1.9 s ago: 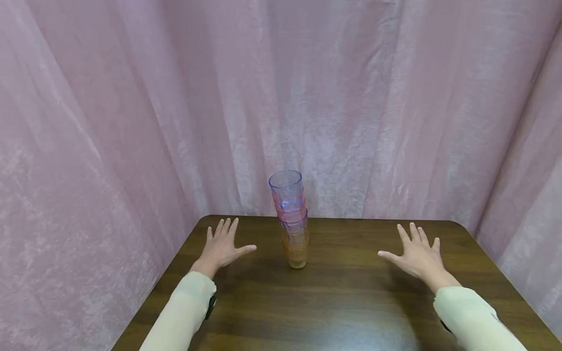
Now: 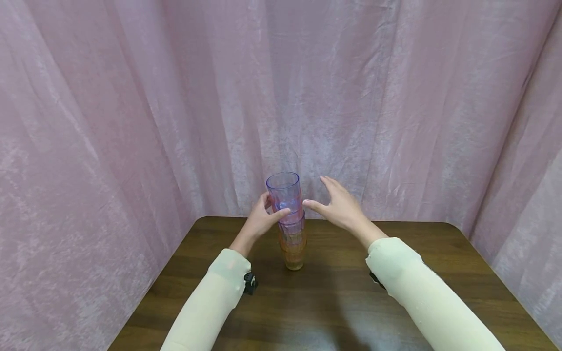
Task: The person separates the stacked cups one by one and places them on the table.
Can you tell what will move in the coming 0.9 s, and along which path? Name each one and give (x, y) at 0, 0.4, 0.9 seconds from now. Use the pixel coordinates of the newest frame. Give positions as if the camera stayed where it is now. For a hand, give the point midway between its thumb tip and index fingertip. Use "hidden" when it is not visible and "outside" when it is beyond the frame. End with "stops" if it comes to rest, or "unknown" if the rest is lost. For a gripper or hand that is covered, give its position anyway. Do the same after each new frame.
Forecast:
right hand: (310, 188) (297, 183) (286, 183)

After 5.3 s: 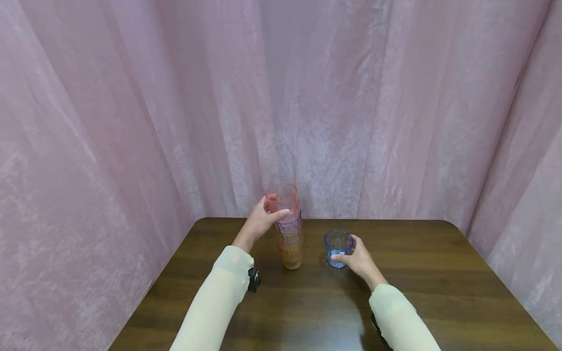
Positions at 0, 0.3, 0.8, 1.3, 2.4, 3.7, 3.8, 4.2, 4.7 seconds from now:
pink translucent cup: (284, 203) (284, 203) (284, 203) (284, 203) (284, 203) (283, 202) (283, 202) (283, 201) (293, 178)
right hand: (339, 245) (342, 241) (346, 232) (346, 216) (302, 198) (283, 194) (283, 194) (283, 192) (296, 166)

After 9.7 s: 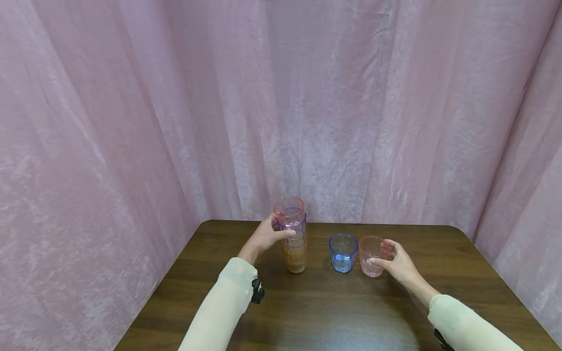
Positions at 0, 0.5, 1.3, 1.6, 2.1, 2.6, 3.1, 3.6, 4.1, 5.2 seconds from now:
right hand: (375, 249) (376, 252) (379, 243) (380, 238) (376, 229) (359, 221) (331, 212) (310, 207) (296, 208) (290, 203)

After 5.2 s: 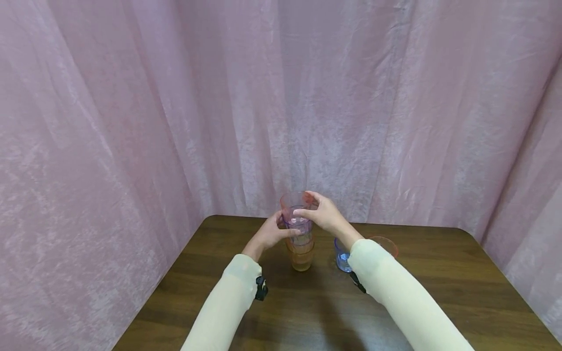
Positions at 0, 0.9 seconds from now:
pink translucent cup: (297, 210) (301, 197)
right hand: (297, 200) (306, 187)

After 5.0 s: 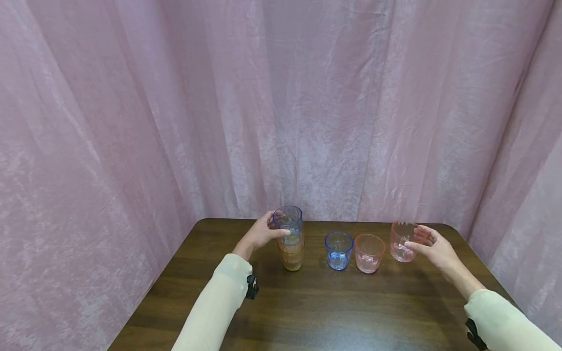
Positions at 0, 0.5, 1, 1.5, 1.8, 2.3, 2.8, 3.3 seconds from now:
pink translucent cup: (405, 242) (404, 249) (404, 252) (400, 256) stops
right hand: (408, 233) (407, 240) (406, 245) (403, 249) (403, 250) (407, 249) (412, 237) (403, 222)

